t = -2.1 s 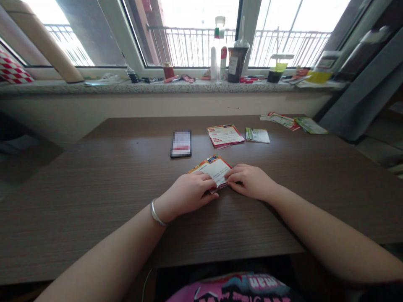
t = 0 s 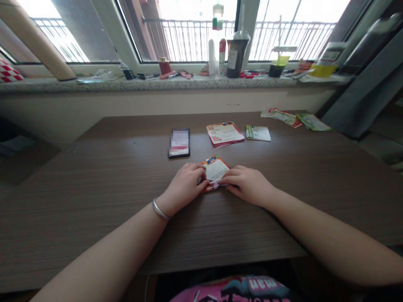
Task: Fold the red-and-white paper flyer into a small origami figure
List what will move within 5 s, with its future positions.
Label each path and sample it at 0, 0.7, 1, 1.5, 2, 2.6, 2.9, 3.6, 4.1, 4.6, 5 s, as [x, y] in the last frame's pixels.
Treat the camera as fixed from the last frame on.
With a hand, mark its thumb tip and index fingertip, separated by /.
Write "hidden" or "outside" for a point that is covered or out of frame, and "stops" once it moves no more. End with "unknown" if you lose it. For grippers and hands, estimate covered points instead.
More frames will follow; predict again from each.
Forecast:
left hand: [208, 182]/[205, 182] [206, 180]/[203, 181] [204, 177]/[202, 179] [210, 185]/[213, 184] [204, 179]/[211, 175] [206, 186]/[212, 176] [207, 186]/[212, 176] [212, 188]/[214, 174] [216, 192]/[218, 175] [218, 193]/[220, 175] [217, 194]/[221, 178]
right hand: [227, 187]/[218, 184] [226, 186]/[218, 183] [226, 186]/[219, 184] [228, 180]/[220, 178] [229, 176]/[223, 176] stops

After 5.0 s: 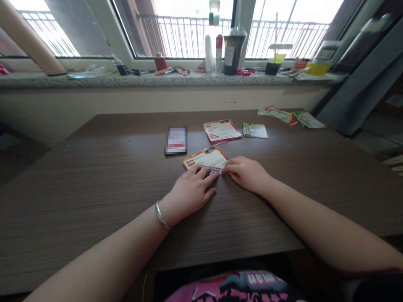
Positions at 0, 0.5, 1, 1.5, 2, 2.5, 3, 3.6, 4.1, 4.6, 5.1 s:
red-and-white paper flyer: [210, 162] [209, 162] [210, 162] [210, 162] [210, 161] [210, 161] [209, 163] [210, 164] [213, 179] [216, 167] [219, 165]
left hand: [216, 189]/[220, 173] [216, 189]/[219, 175] [216, 189]/[219, 175] [217, 190]/[220, 175] [217, 188]/[221, 175] [211, 191]/[215, 176] [195, 191]/[202, 178] [197, 178]/[200, 171] [205, 181]/[203, 173] [204, 180]/[209, 169] [206, 186]/[210, 173]
right hand: [229, 172]/[222, 173] [230, 174]/[226, 176] [243, 171]/[238, 175] [232, 176]/[225, 174] [228, 178]/[223, 176] [227, 179]/[223, 176] [228, 179]/[223, 177] [229, 179]/[225, 177] [228, 178]/[219, 176] [228, 186]/[220, 170] [230, 183]/[225, 178]

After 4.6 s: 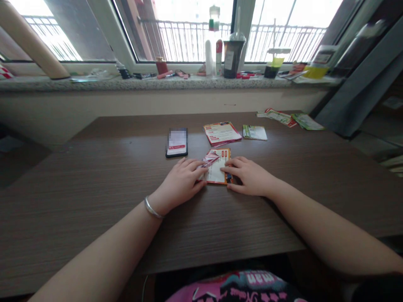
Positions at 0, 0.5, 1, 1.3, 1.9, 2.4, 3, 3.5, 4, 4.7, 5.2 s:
red-and-white paper flyer: [217, 168] [219, 166] [224, 165] [226, 166] [229, 166] [234, 167] stops
left hand: [205, 181]/[210, 170] [207, 186]/[211, 174] [209, 190]/[214, 172] [211, 194]/[217, 169] [216, 200]/[223, 175] [216, 202]/[226, 178] [217, 202]/[228, 178] [214, 200]/[224, 178] [218, 198]/[224, 178] [219, 198]/[223, 178] [213, 197]/[221, 180]
right hand: [228, 187]/[220, 171] [230, 183]/[226, 179] [234, 173]/[234, 176] [235, 162]/[236, 168] [238, 165]/[241, 168] [243, 164]/[244, 167] [226, 174]/[224, 172] [227, 172]/[228, 173] stops

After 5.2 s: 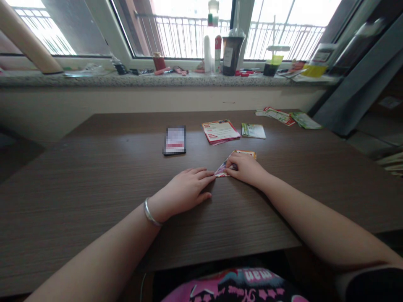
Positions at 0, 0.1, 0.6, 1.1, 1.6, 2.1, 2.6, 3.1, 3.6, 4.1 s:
red-and-white paper flyer: [230, 164] [231, 164] [230, 164] [230, 164] [230, 163] [221, 159] stops
right hand: [225, 170]/[228, 170] [225, 170]/[228, 170] [225, 170]/[228, 170] [225, 169]/[228, 170] [224, 170]/[227, 171] [222, 172]/[219, 172] [223, 175]/[216, 174] [223, 174]/[217, 175] [228, 169]/[223, 169] [238, 160]/[233, 161]

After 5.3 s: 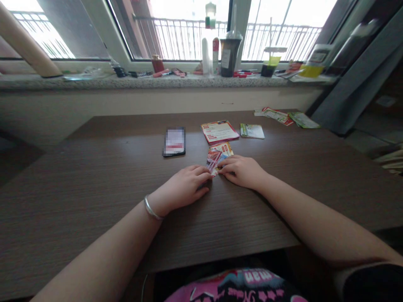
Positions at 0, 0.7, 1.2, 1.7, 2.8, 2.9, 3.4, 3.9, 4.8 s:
red-and-white paper flyer: [218, 159] [218, 159] [218, 160] [213, 165] [214, 181] [214, 181] [216, 181] [217, 182] [216, 175]
left hand: [208, 188]/[214, 181] [191, 190]/[208, 187] [200, 184]/[206, 185] [210, 190]/[214, 172] [208, 190]/[212, 168] [207, 190]/[211, 166] [207, 189]/[211, 166] [206, 188]/[210, 165] [204, 182]/[208, 175]
right hand: [223, 173]/[218, 175] [224, 173]/[219, 174] [225, 175]/[219, 175] [225, 177]/[218, 178] [224, 180]/[217, 166] [224, 176]/[217, 166] [227, 172]/[230, 176] [228, 187]/[217, 172] [227, 178]/[218, 166]

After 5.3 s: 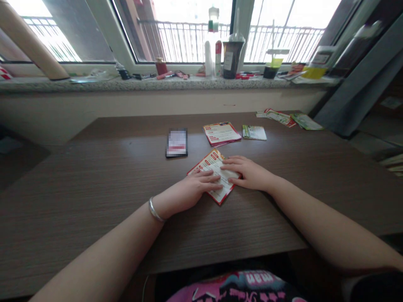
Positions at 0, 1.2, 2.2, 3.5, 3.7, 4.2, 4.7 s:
red-and-white paper flyer: [215, 176] [211, 172] [211, 168] [211, 170] [211, 167] [215, 174] [215, 175]
left hand: [205, 188]/[224, 189] [212, 195]/[225, 188] [217, 203]/[226, 186] [217, 198]/[214, 167] [216, 197]/[212, 162] [221, 192]/[217, 157] [216, 181]/[216, 155]
right hand: [229, 181]/[220, 170] [230, 171]/[229, 170] [233, 162]/[234, 163] [229, 166]/[233, 158] [230, 161]/[235, 155] [226, 169]/[227, 154] [223, 176]/[226, 174]

